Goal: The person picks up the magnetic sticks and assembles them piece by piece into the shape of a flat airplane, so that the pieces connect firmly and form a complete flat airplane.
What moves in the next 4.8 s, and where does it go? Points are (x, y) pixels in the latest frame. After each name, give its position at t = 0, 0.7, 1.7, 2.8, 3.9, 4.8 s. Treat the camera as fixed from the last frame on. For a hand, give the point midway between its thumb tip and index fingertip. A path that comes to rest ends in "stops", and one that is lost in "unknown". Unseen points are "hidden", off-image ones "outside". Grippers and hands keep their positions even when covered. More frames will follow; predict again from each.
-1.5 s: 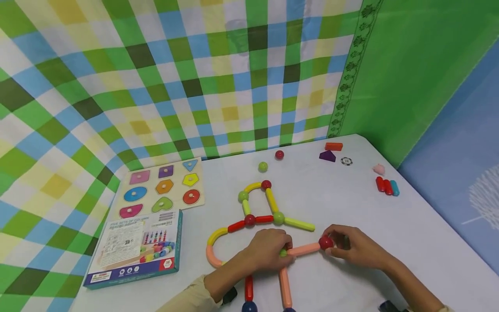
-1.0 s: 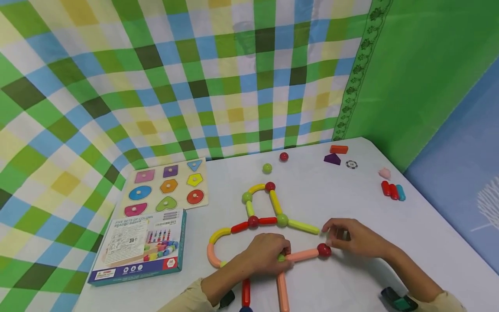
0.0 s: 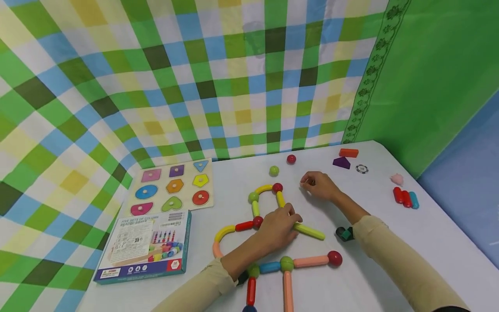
magnetic stick airplane assembly: (273, 237) (272, 235) (271, 235) (264, 233) stops
red magnetic ball: (334, 258) (334, 258) (332, 248) (320, 249) (314, 244) (315, 241)
left hand: (303, 229) (299, 227) (300, 232) (292, 230) (280, 269) (242, 221)
right hand: (306, 185) (334, 236) (336, 251) (323, 250) (317, 246) (317, 242)

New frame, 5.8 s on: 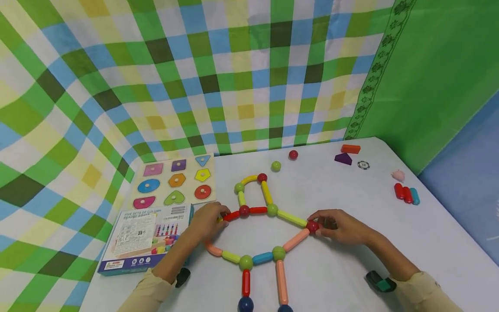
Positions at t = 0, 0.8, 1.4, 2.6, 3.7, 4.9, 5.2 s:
short red magnetic stick: (399, 191) (399, 191) (399, 191) (350, 205) (314, 214) stops
green magnetic ball: (276, 166) (276, 166) (276, 166) (276, 166) (276, 166) (292, 170) (320, 193)
left hand: (233, 220) (228, 219) (257, 209) (316, 233) (307, 226) stops
right hand: (316, 228) (316, 230) (322, 227) (355, 207) (312, 197) (296, 172) (323, 193)

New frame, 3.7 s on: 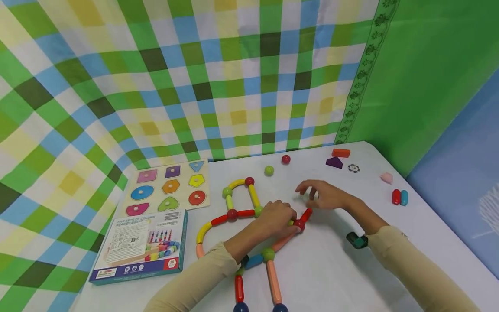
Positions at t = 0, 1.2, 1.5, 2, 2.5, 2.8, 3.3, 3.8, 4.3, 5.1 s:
green magnetic ball: (269, 171) (285, 173) (312, 195) (316, 207) (315, 207) (316, 208) (320, 210) (322, 213) stops
right hand: (304, 199) (289, 175) (315, 195) (319, 208) (318, 209) (319, 210) (323, 213) (321, 217) (321, 219) (400, 201)

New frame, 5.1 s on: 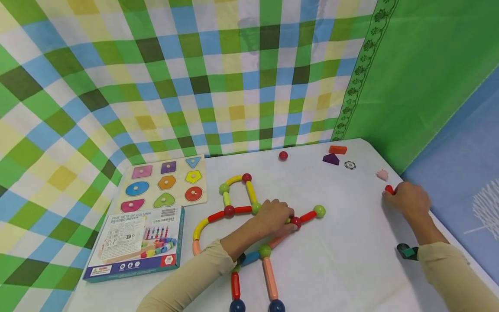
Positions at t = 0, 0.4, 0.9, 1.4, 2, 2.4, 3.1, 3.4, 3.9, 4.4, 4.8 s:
short red magnetic stick: (391, 192) (362, 196) (312, 237) stops
red magnetic ball: (283, 156) (283, 156) (283, 156) (283, 156) (283, 156) (283, 156) (296, 174) (328, 233) (329, 247) stops
left hand: (298, 225) (297, 225) (297, 225) (297, 225) (297, 226) (297, 227) (298, 228) (299, 227) (307, 228) (308, 234) (310, 233)
right hand: (395, 198) (367, 200) (317, 242) (311, 240) (299, 160) (288, 156) (300, 178) (330, 235) (331, 248) stops

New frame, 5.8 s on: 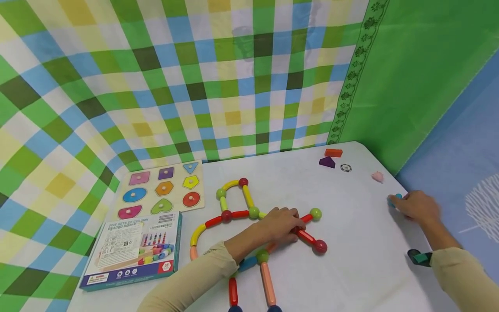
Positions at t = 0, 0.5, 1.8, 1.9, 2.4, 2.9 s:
short blue magnetic stick: (395, 200) (331, 216) (317, 232) (318, 231) (317, 224) (317, 223)
left hand: (305, 236) (305, 235) (308, 237) (308, 237) (286, 221) (221, 218)
right hand: (400, 204) (336, 221) (322, 235) (322, 236) (320, 227) (320, 226)

